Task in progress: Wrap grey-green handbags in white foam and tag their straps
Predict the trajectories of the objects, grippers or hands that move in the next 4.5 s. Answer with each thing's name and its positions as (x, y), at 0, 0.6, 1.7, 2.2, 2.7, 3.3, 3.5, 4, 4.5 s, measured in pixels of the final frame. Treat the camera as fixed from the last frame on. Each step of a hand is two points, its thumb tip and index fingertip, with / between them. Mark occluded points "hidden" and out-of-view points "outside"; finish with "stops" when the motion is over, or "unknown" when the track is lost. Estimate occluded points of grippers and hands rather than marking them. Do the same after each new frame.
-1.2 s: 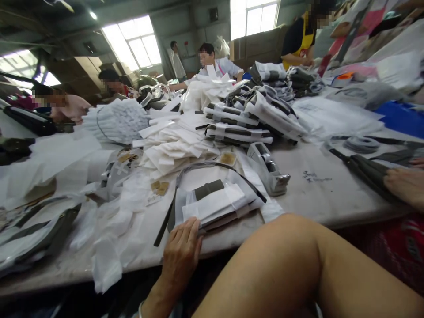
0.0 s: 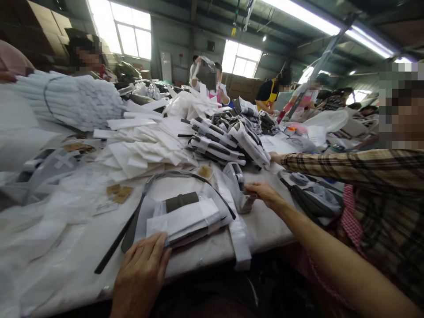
grey-green handbag wrapped in white foam: (180, 214) (179, 212) (189, 213) (191, 215) (191, 219) (187, 216) (185, 222) (181, 230) (181, 231)
brown hang tag: (123, 194) (123, 194) (123, 194) (123, 194) (123, 194) (123, 194) (123, 194) (123, 194) (111, 187)
piece of clear tape: (244, 186) (250, 204) (154, 224) (153, 231) (146, 224) hidden hidden hidden hidden
left hand: (168, 248)/(168, 234) (165, 248)/(168, 234) (158, 255)/(170, 236) (157, 255)/(169, 236) (159, 255)/(169, 236) (165, 252)/(169, 236) (156, 243)/(158, 240) (120, 206)/(123, 206) (110, 190)/(111, 193)
right hand: (244, 185)/(246, 188) (255, 210)/(259, 214) (163, 225)/(165, 224) (163, 235)/(165, 233) (157, 232)/(155, 227) (159, 227)/(157, 203) (154, 232)/(154, 210) (154, 225)/(153, 216) (154, 226)/(153, 216)

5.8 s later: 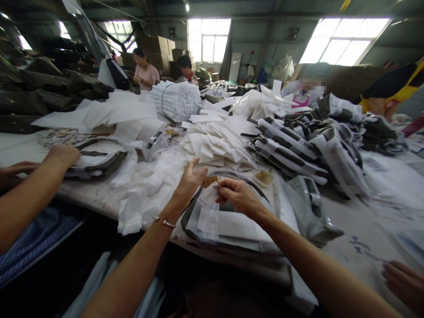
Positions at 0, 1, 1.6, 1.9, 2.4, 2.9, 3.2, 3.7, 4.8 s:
brown hang tag: (209, 181) (233, 204) (214, 216) (237, 197) (223, 194) (224, 191) hidden hidden hidden
left hand: (208, 168)/(205, 162) (240, 196)/(243, 197) (234, 190)/(237, 206) (202, 174)/(207, 176) (202, 179)/(209, 178) (199, 181)/(201, 183) (199, 179)/(200, 182) (199, 173)/(198, 175) (197, 177)/(196, 179)
right hand: (216, 190)/(214, 191) (238, 190)/(240, 194) (238, 175)/(238, 181) (221, 172)/(221, 173) (208, 183)/(208, 184) (207, 188)/(206, 187) (218, 186)/(210, 181) (208, 174)/(212, 177) (197, 173)/(199, 177)

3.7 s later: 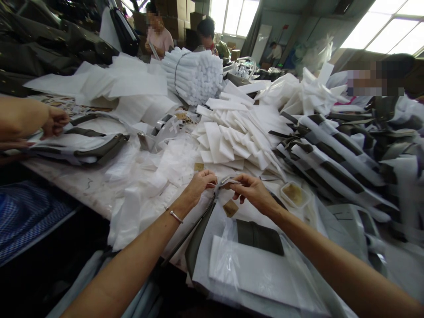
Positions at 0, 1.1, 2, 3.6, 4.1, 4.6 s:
coiled grey strap: hidden hidden hidden hidden (209, 127) (217, 152)
pile of white foam pieces: (235, 137) (235, 137) (235, 137) (255, 118) (243, 124) (239, 130)
left hand: (216, 180)/(214, 181) (211, 182)/(209, 185) (213, 200)/(208, 198) unknown
right hand: (229, 185)/(231, 187) (214, 181)/(214, 183) (229, 209)/(226, 203) (233, 134)/(237, 127) (230, 141)/(227, 140) (305, 154)/(293, 151)

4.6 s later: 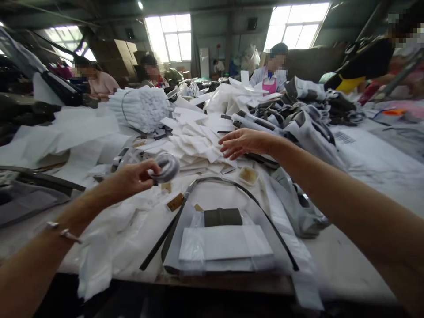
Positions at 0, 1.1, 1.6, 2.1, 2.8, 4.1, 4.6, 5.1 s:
coiled grey strap: (165, 168) (210, 201) (211, 200) (211, 200) (212, 198) (207, 200) (209, 196) (212, 194)
small white foam strip: hidden hidden (216, 169) (215, 169) (223, 169) (203, 182) (199, 185) (206, 179)
left hand: (152, 182)/(157, 177) (195, 196)/(203, 190) (204, 194)/(206, 191) (205, 194)/(205, 190) (204, 193)/(205, 189) (202, 180)/(200, 185) (208, 180)/(204, 184) (206, 179)/(208, 184)
right hand: (221, 146)/(219, 146) (209, 193)/(205, 187) (225, 170)/(224, 172) (219, 176)/(222, 173) (218, 158)/(222, 160) (206, 189)/(206, 190) (206, 187)/(203, 189) (208, 186)/(208, 187)

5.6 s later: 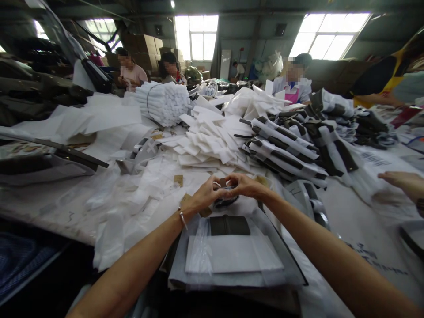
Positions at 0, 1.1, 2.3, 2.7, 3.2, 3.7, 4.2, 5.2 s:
small white foam strip: (224, 184) (222, 188) (223, 188) (223, 188) (224, 189) (223, 186) (224, 189) (216, 178)
piece of clear tape: hidden hidden (342, 237) (343, 232) (340, 256) (226, 189) (225, 191) hidden
left hand: (228, 192)/(223, 185) (223, 196)/(222, 190) (225, 192)/(222, 189) (225, 191)/(222, 190) (224, 191)/(221, 188) (224, 192)/(220, 186) (223, 191)/(220, 187) (213, 183)/(213, 176)
right hand: (224, 196)/(222, 186) (223, 190)/(225, 190) (351, 233)/(343, 237) (350, 234)/(346, 236) (330, 253)/(330, 255) (223, 191)/(233, 189) (225, 191)/(231, 192) (225, 190)/(220, 171)

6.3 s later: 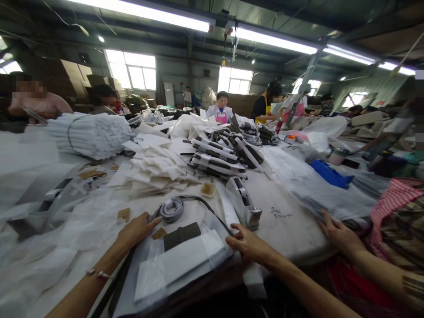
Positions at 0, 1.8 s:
grey-green handbag wrapped in white foam: (182, 249) (218, 143)
left hand: (159, 217)/(151, 223) (158, 233)/(164, 219)
right hand: (225, 238)/(230, 225) (216, 169)/(214, 164)

